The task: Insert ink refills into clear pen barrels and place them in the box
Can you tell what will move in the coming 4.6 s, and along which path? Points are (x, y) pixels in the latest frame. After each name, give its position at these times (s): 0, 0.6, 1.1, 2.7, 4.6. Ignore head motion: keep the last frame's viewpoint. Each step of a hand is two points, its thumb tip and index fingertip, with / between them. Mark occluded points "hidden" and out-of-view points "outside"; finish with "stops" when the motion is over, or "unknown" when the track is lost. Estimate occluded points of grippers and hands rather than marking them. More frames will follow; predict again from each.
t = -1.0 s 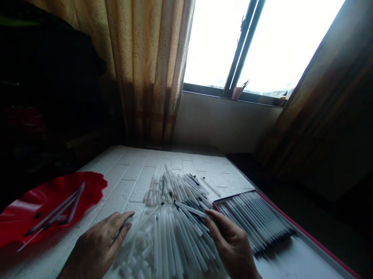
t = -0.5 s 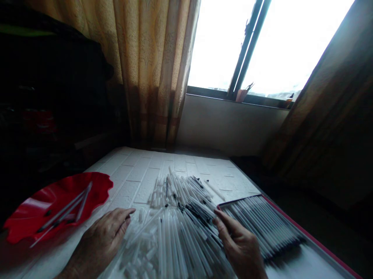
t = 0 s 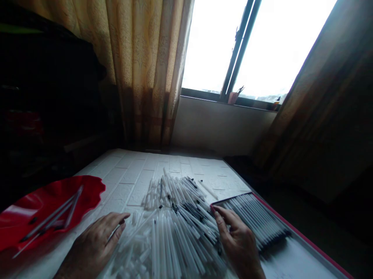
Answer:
right hand: (217, 212)/(211, 206) (255, 226)/(247, 225) (270, 251)/(256, 245) (253, 250)/(253, 254) (178, 228)/(173, 229)

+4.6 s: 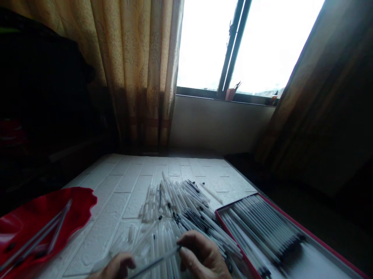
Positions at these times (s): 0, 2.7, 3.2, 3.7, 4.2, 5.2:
clear pen barrel: (155, 263) (151, 256) (145, 239) (152, 254) (148, 238) (152, 245)
right hand: (181, 249)/(175, 248) (184, 245)/(180, 244) (183, 240)/(181, 224) (184, 244)/(177, 241) (216, 211)/(216, 213) (219, 227)/(217, 235)

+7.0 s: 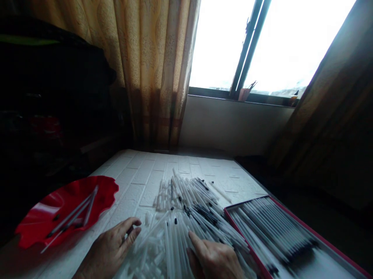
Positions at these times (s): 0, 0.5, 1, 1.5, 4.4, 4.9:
right hand: (194, 249)/(186, 234) (195, 251)/(192, 248) (253, 220)/(246, 220) (275, 240)/(267, 242) (192, 249)/(187, 249) unknown

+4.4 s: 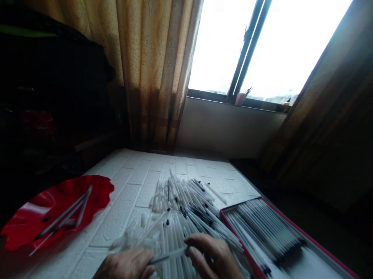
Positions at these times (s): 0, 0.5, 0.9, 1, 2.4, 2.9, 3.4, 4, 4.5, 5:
clear pen barrel: (168, 255) (167, 253) (166, 251) (172, 246) hidden (168, 253) (167, 254) (169, 254) (169, 255) (170, 252)

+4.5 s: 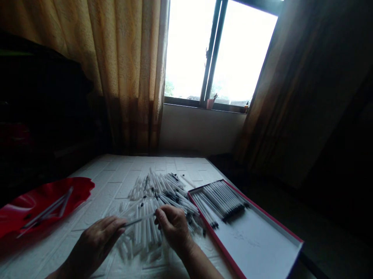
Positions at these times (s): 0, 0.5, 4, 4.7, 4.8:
clear pen barrel: (138, 222) (138, 219) (135, 215) (137, 246) (140, 241)
right hand: (155, 209)/(152, 223) (155, 208)/(153, 214) (178, 199)/(175, 202) (143, 250)/(151, 257) unknown

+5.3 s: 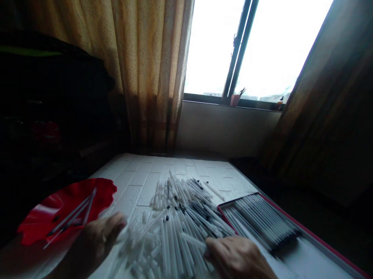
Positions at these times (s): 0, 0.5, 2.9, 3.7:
clear pen barrel: (195, 242) (187, 202) (181, 203) (181, 203)
clear pen with black tip: hidden hidden (203, 218) (170, 238)
left hand: (134, 232)/(132, 243) (125, 223)/(127, 222) (129, 218)/(129, 218) (148, 246)/(152, 241)
right hand: (200, 250)/(206, 260) (197, 204)/(193, 207) (219, 226)/(214, 232) (189, 229)/(187, 244)

